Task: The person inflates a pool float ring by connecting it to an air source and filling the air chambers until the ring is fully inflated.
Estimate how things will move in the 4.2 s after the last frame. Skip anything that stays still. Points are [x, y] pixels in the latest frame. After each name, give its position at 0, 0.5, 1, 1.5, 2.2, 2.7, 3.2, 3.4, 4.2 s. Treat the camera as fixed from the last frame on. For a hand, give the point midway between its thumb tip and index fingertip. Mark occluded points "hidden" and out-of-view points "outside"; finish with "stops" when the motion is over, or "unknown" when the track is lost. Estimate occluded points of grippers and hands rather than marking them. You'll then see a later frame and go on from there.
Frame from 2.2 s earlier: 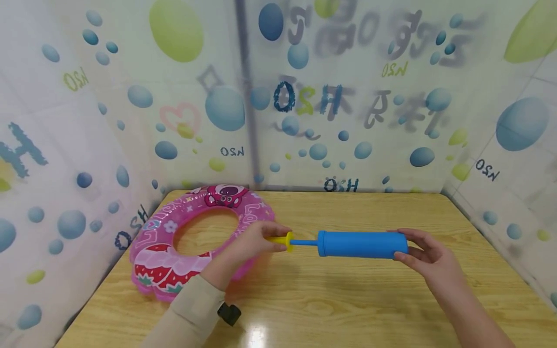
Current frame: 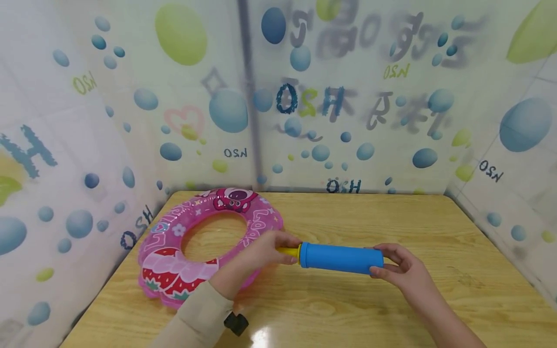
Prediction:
blue hand air pump with yellow nozzle: [326, 257] [325, 257] [325, 257] [325, 258] [324, 259] [322, 260] [323, 264] [322, 265] [322, 271]
left hand: [295, 251] [285, 253] [267, 253] [257, 255] [254, 256] [254, 257] [254, 256] stops
right hand: [367, 255] [366, 255] [366, 255] [366, 255] [361, 258] [345, 263] [326, 266] [320, 266] [314, 274]

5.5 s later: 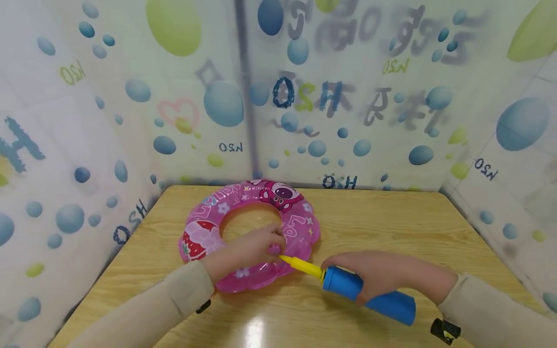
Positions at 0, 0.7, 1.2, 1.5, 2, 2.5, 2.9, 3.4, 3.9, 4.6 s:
pink inflatable swim ring: [250, 233] [249, 233] [251, 234] [247, 229] [246, 229] [257, 231] [271, 232] [282, 230] stops
blue hand air pump with yellow nozzle: [347, 284] [346, 286] [347, 285] [353, 279] [381, 269] [403, 261] [423, 258] stops
left hand: [277, 260] [278, 260] [277, 260] [270, 257] [268, 256] [280, 257] [291, 262] [297, 263] [300, 252] [294, 248]
right hand: [333, 287] [333, 291] [333, 290] [344, 282] [373, 270] [393, 263] [410, 259] [413, 252] [410, 250] [415, 248]

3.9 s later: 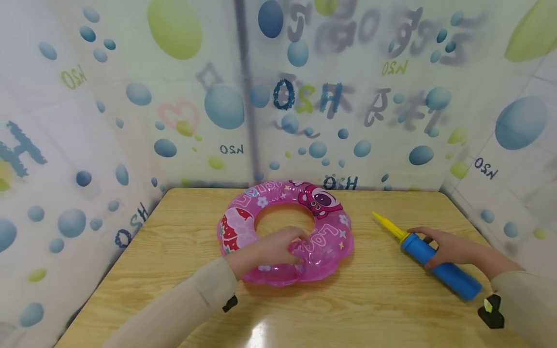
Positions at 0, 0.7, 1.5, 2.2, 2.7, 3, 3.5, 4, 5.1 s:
left hand: [302, 253] [296, 250] [296, 252] [296, 251] [296, 252] [296, 252] [298, 262] stops
right hand: [412, 249] [417, 248] [347, 256] [303, 272] [297, 278] [299, 277] [304, 274] [305, 269] [302, 260]

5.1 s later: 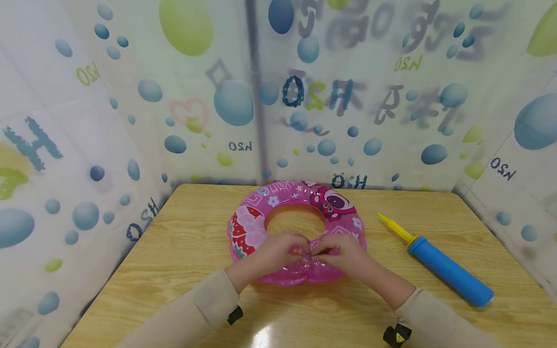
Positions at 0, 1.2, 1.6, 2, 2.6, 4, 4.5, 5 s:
pink inflatable swim ring: [297, 231] [296, 227] [296, 227] [297, 225] [299, 223] [307, 223] [314, 225] [315, 224]
left hand: [304, 258] [308, 248] [312, 249] [313, 247] [302, 239] [263, 237] [265, 238] [257, 236]
right hand: [307, 257] [309, 251] [311, 250] [312, 248] [322, 240] [403, 238] [419, 259] [427, 270]

